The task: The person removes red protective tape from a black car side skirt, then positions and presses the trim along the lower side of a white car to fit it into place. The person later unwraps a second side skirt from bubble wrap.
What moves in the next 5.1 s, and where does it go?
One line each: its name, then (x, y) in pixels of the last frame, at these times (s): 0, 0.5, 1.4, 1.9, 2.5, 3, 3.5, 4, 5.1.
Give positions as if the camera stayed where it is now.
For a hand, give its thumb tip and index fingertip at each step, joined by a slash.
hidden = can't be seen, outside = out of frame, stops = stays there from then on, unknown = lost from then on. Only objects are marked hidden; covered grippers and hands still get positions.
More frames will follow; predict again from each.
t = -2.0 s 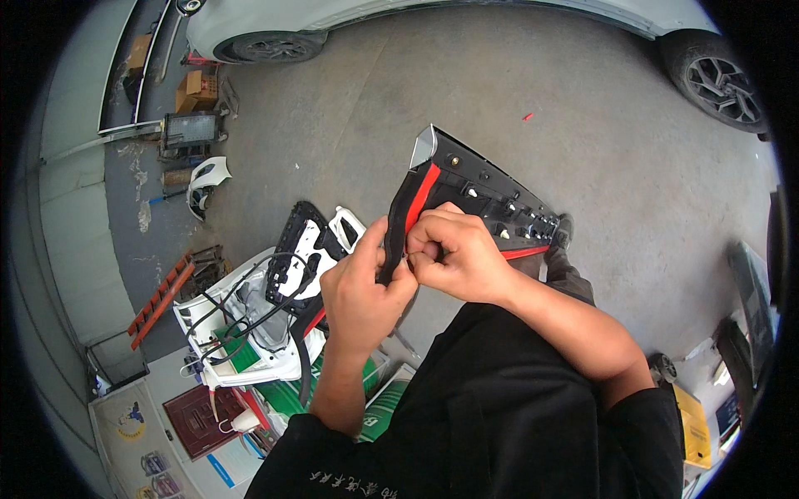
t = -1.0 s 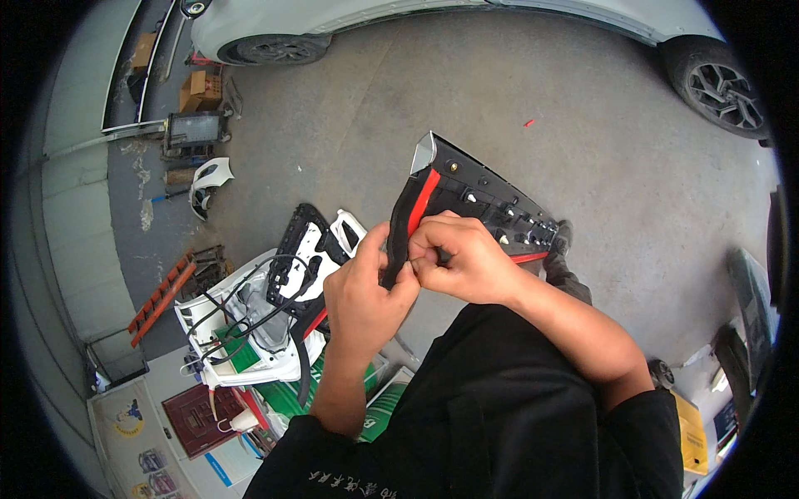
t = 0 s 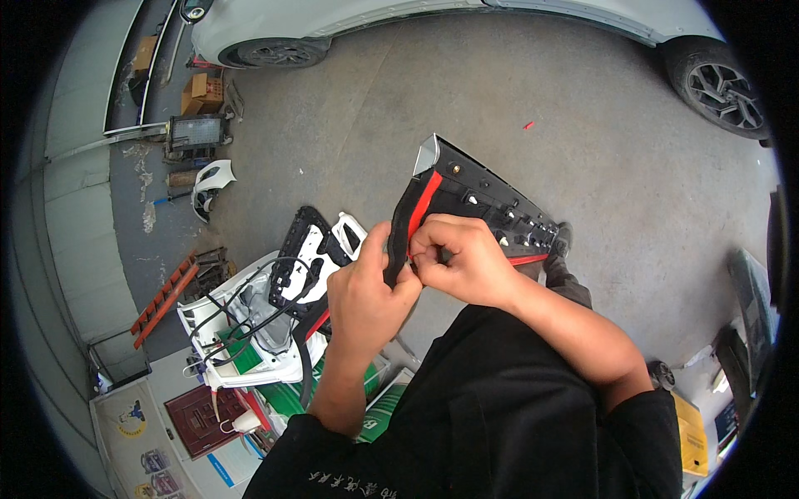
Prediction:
black car side skirt: (472, 198) (458, 175) (466, 214) (464, 209) (458, 212) (458, 203) (468, 199) (475, 194) (482, 207)
short red tape backing strip: (423, 205) (426, 208) (544, 187) stops
left hand: (402, 269)/(387, 227) (404, 273)/(389, 228) (398, 254)/(389, 205) (396, 280)/(403, 205) (410, 284)/(416, 214) (427, 281)/(425, 213) (438, 275)/(426, 207) (445, 271)/(431, 201) (448, 284)/(442, 212)
right hand: (424, 257)/(427, 252) (443, 220)/(445, 217) (606, 204)/(608, 201) (429, 273)/(429, 262) (438, 278)/(439, 272) (449, 269)/(455, 269) (459, 262)/(467, 265) (465, 260)/(470, 264) (467, 279)/(470, 273)

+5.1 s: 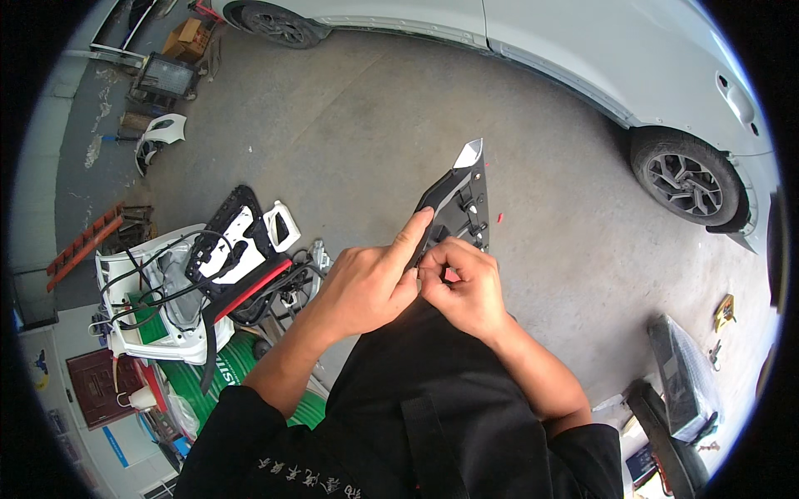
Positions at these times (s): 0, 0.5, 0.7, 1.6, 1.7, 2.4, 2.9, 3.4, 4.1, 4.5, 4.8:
left hand: (409, 273)/(423, 204) (404, 276)/(417, 208) (402, 277)/(413, 210) (401, 268)/(394, 249) (401, 268)/(394, 248) (408, 267)/(401, 247) (414, 270)/(407, 251) (419, 272)/(412, 252) (418, 272)/(410, 253) stops

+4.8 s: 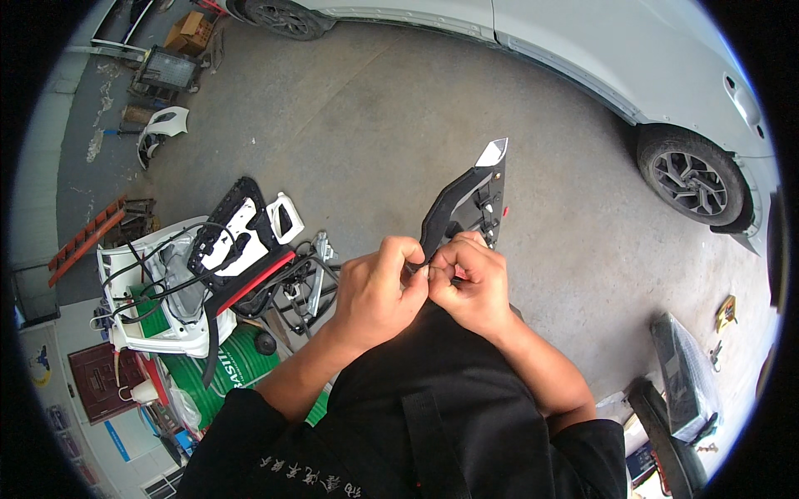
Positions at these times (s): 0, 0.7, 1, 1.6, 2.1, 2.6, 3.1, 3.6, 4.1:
black car side skirt: (467, 211) (468, 210) (471, 209) (475, 210) (481, 216) (482, 217) (477, 212) stops

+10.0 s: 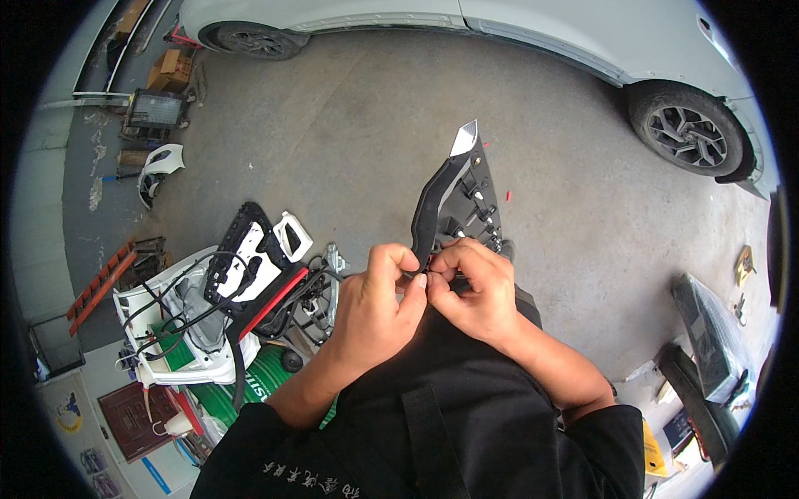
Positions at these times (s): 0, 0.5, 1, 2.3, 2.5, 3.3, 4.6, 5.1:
black car side skirt: (459, 203) (463, 204) (466, 204) (476, 205) (473, 204) (466, 201) stops

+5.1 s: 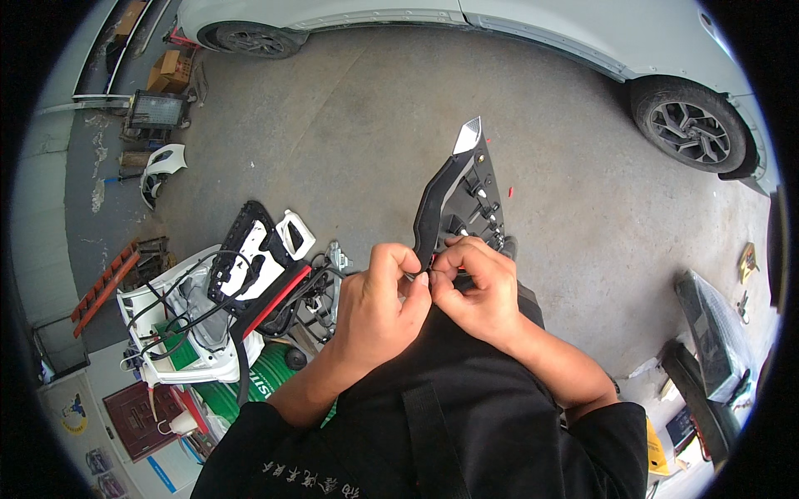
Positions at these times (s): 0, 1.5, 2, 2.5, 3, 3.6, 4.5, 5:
black car side skirt: (462, 202) (473, 206) (476, 209) (485, 211) (483, 209) (479, 208) stops
left hand: (422, 277)/(406, 262) (430, 279)/(412, 270) (432, 281)/(416, 275) (444, 285)/(431, 277) (442, 282)/(430, 274) (439, 281)/(425, 274) (435, 279)/(419, 273) (436, 279)/(418, 273)
right hand: (439, 274)/(446, 271) (450, 278)/(453, 275) (450, 281)/(454, 279) (455, 283)/(459, 284) (467, 279)/(467, 282) (457, 282)/(456, 285) (459, 277)/(460, 279) (459, 281)/(459, 278)

